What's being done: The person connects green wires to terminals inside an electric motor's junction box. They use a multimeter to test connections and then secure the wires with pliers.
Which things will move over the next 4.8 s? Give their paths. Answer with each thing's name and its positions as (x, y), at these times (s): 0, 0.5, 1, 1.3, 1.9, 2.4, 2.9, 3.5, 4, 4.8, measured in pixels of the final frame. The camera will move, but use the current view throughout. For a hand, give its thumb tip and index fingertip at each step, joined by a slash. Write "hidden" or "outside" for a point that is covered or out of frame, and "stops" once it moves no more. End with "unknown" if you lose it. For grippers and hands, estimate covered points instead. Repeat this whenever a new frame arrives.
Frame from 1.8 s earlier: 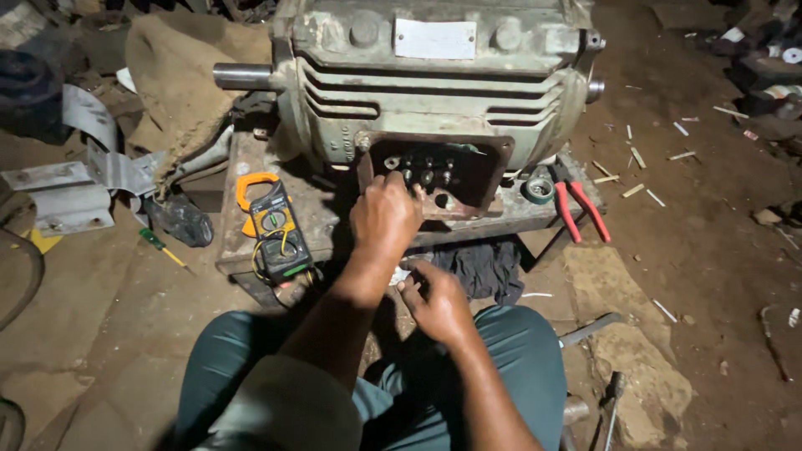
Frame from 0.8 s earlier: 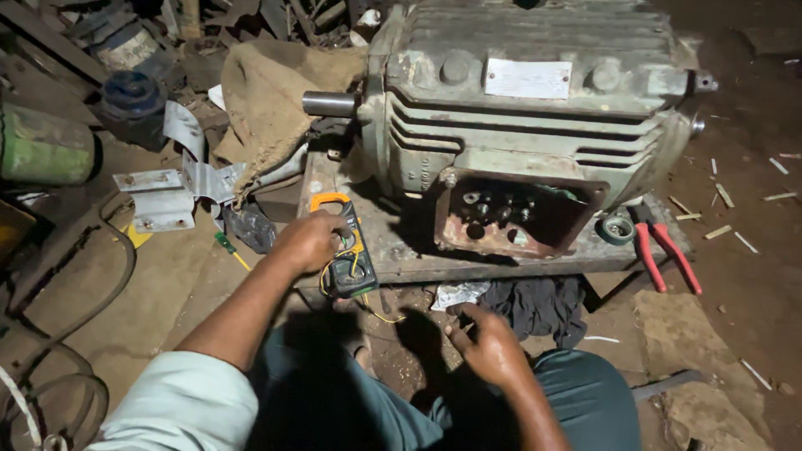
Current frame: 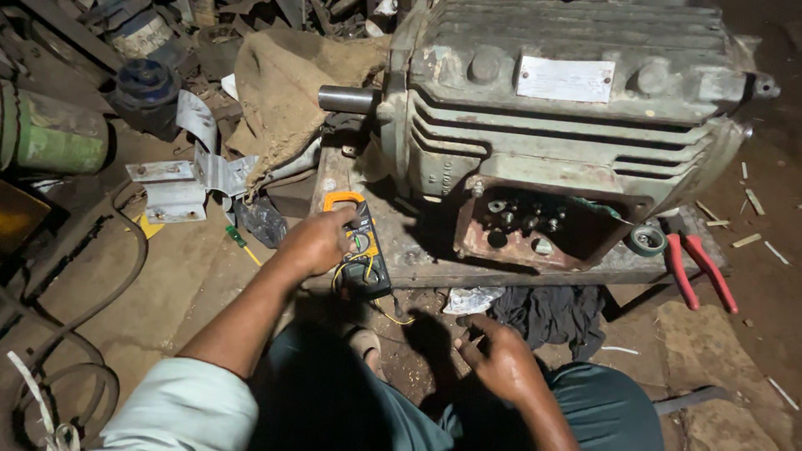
yellow test lead: (380, 308) (380, 308) (380, 308) (380, 308) (380, 308) (380, 308) (354, 270) (389, 295) (420, 286) (424, 272)
black test probe: hidden hidden hidden hidden hidden hidden hidden (419, 320) (563, 361) outside
left hand: (350, 248)/(352, 226) (358, 242)/(345, 234) (355, 239)/(377, 225) (341, 212)/(352, 202) (352, 240)/(369, 223) (333, 269)/(344, 242) (361, 319)/(357, 315) (376, 277)/(391, 281) (372, 249)/(379, 249) (367, 291)/(380, 285)
right hand: (459, 343)/(471, 319) (458, 344)/(470, 320) (459, 341)/(474, 317) (464, 344)/(474, 324) (462, 343)/(472, 321) (463, 343)/(472, 326) (421, 365)/(424, 311) (397, 353)/(393, 339) (586, 383)/(587, 363) outside/(786, 449)

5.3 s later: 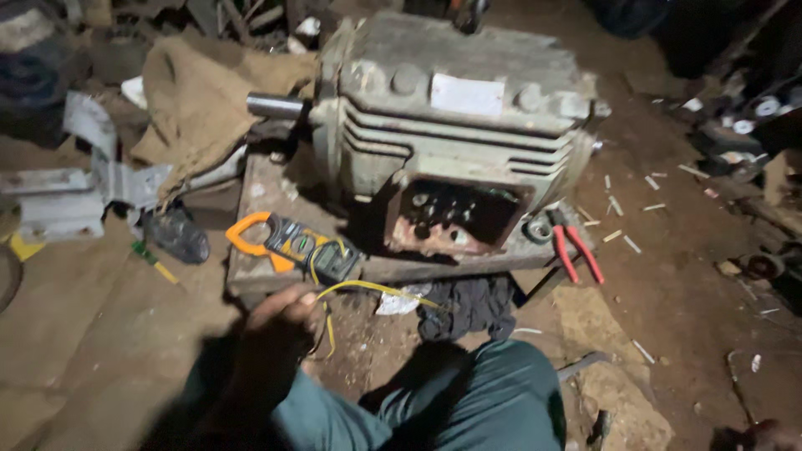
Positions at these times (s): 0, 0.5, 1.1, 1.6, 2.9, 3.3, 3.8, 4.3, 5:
yellow test lead: (341, 287) (366, 319) (320, 284) (319, 293) (322, 308) (315, 316) (320, 298) (322, 296) (257, 268)
black test probe: (533, 388) (410, 382) (382, 358) (397, 320) (412, 329) (419, 331) (444, 276) (423, 288) (470, 247)
left hand: (303, 306)/(312, 313) (333, 342)/(335, 353) (348, 315)/(364, 308) (377, 321)/(377, 309) (402, 330)/(400, 344) (402, 350)/(400, 340) (404, 294)/(407, 294) (420, 289)/(413, 285) (413, 259)/(425, 237)
right hand: (723, 402)/(724, 389) (427, 352)/(430, 316) (390, 349)/(385, 322) (416, 329)/(424, 314) (415, 329)/(412, 328) (417, 333)/(424, 344) (450, 269)/(447, 270) (426, 285)/(424, 290) (466, 251)/(475, 240)

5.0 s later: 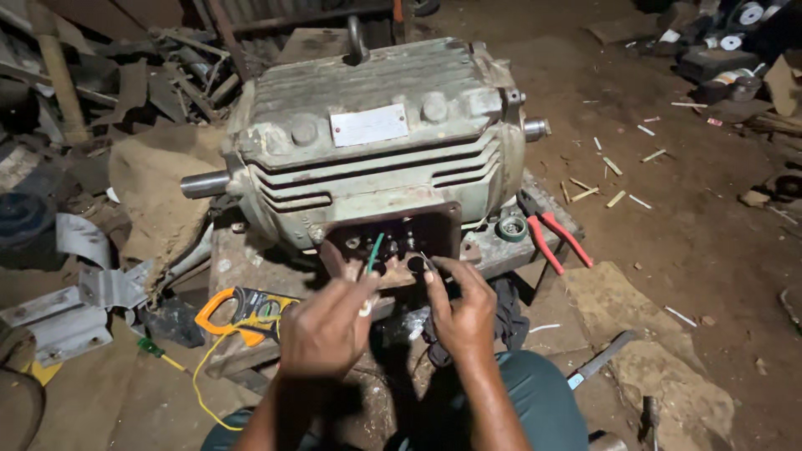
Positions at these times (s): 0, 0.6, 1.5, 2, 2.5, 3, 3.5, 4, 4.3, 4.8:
yellow test lead: (208, 356) (227, 339) (272, 338) (297, 337) (292, 338) (288, 339) (290, 336) (289, 336) (258, 392) (240, 363)
black test probe: (434, 268) (428, 267) (429, 267) (429, 265) (430, 267) (429, 267) (429, 266) (428, 268) (398, 284) (413, 282)
long green wire with ring lug: (375, 253) (387, 278) (388, 262) (388, 262) (388, 262) (386, 262) (383, 265) (378, 265) (394, 262) (394, 262)
left hand: (367, 301)/(373, 275) (428, 299)/(399, 216) (321, 302)/(333, 279) (344, 326)/(383, 314) (363, 328)/(376, 327) (383, 306)/(396, 310) (384, 310)/(390, 326) (366, 319)/(380, 315) (361, 334)/(366, 331) (362, 264)/(360, 254)
right hand: (431, 273)/(437, 259) (422, 268)/(429, 254) (423, 268)/(429, 255) (423, 267)/(430, 255) (424, 267)/(431, 255) (424, 268)/(431, 255) (422, 267)/(429, 255) (424, 271)/(428, 258) (392, 284)/(394, 267) (413, 285)/(421, 272)

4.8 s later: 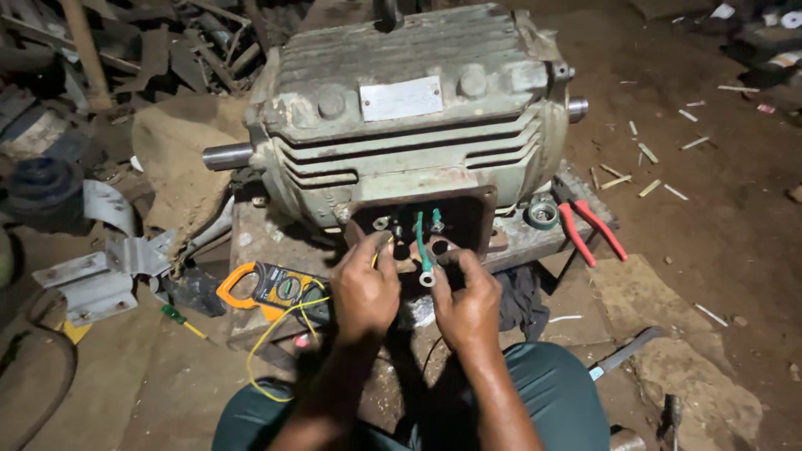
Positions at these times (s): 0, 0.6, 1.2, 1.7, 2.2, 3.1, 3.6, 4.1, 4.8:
yellow test lead: (263, 338) (250, 331) (246, 336) (245, 335) (243, 336) (241, 330) (253, 336) (275, 327) (262, 338)
black test probe: (439, 266) (447, 255) (445, 289) (446, 293) (459, 269) (438, 242) (437, 259) (416, 243) (415, 237)
left hand: (387, 245)/(385, 234) (393, 249)/(394, 229) (391, 248)/(401, 230) (396, 245)/(400, 235) (391, 249)/(401, 232) (396, 253)/(401, 232) (398, 258)/(402, 231) (397, 265)/(404, 236) (392, 267)/(401, 240)
right hand: (438, 269)/(447, 257) (451, 263)/(457, 242) (436, 294)/(433, 280) (431, 293)/(429, 290) (458, 273)/(451, 271) (441, 234)/(438, 244) (435, 271)/(431, 251) (412, 240)/(415, 225) (409, 240)/(414, 241)

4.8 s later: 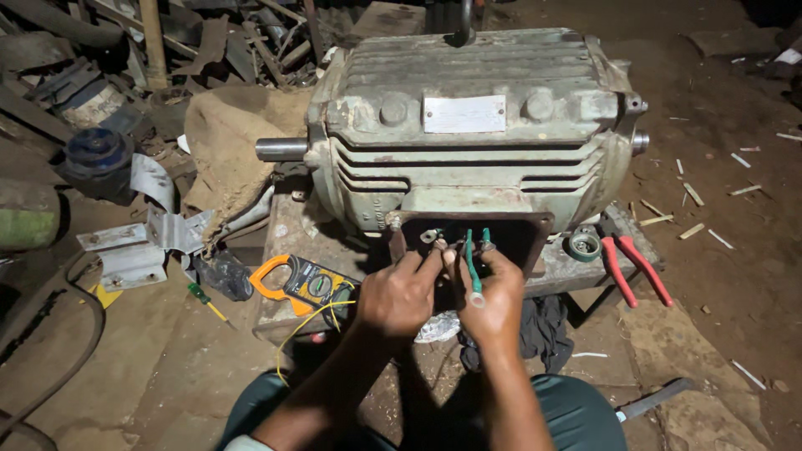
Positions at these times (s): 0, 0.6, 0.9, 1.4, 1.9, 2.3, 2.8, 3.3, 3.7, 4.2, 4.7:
yellow test lead: (293, 332) (316, 324) (306, 335) (315, 340) (316, 344) (327, 340) (348, 334) stops
left hand: (428, 279)/(441, 254) (417, 276)/(426, 248) (425, 272)/(435, 243) (434, 260)/(434, 254) (434, 265)/(433, 251) (424, 267)/(426, 253) (421, 256)/(432, 249) (429, 238)/(435, 246) (436, 246)/(440, 246) stops
right hand: (448, 255)/(453, 257) (465, 267)/(475, 257) (463, 269)/(471, 259) (463, 266)/(468, 261) stops

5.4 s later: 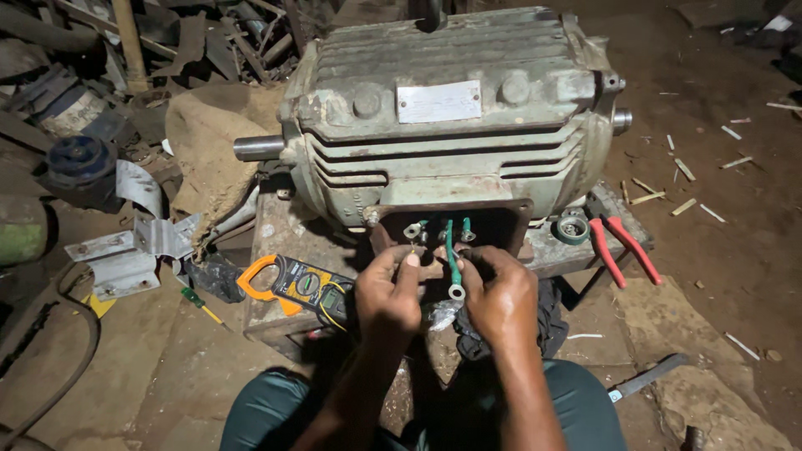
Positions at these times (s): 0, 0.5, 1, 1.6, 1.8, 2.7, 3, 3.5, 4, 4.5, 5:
yellow test lead: (343, 330) (348, 331) (358, 329) (432, 330) (449, 336) (460, 352) (473, 354) (475, 354) (468, 356) (427, 366) (431, 364)
black test probe: (466, 256) (466, 254) (478, 260) (487, 274) (486, 274) hidden hidden hidden hidden (459, 255) (460, 256)
left hand: (414, 257)/(422, 255) (439, 267)/(455, 271) (455, 257)/(472, 257) (460, 244)/(477, 252) (454, 237)/(476, 249) (466, 244)/(474, 258) (460, 241)/(473, 250) (464, 248)/(468, 257) (456, 250)/(442, 275) (426, 268)/(445, 272) (430, 274)/(439, 287)
right hand: (462, 262)/(468, 250) (467, 260)/(474, 253) (471, 275)/(474, 254) (471, 273)/(474, 256) (471, 274)/(475, 252) (471, 267)/(476, 248) (473, 261)/(474, 249) (472, 267)/(477, 251) (471, 268)/(473, 253) (461, 257)/(465, 248) (462, 259)/(469, 250)

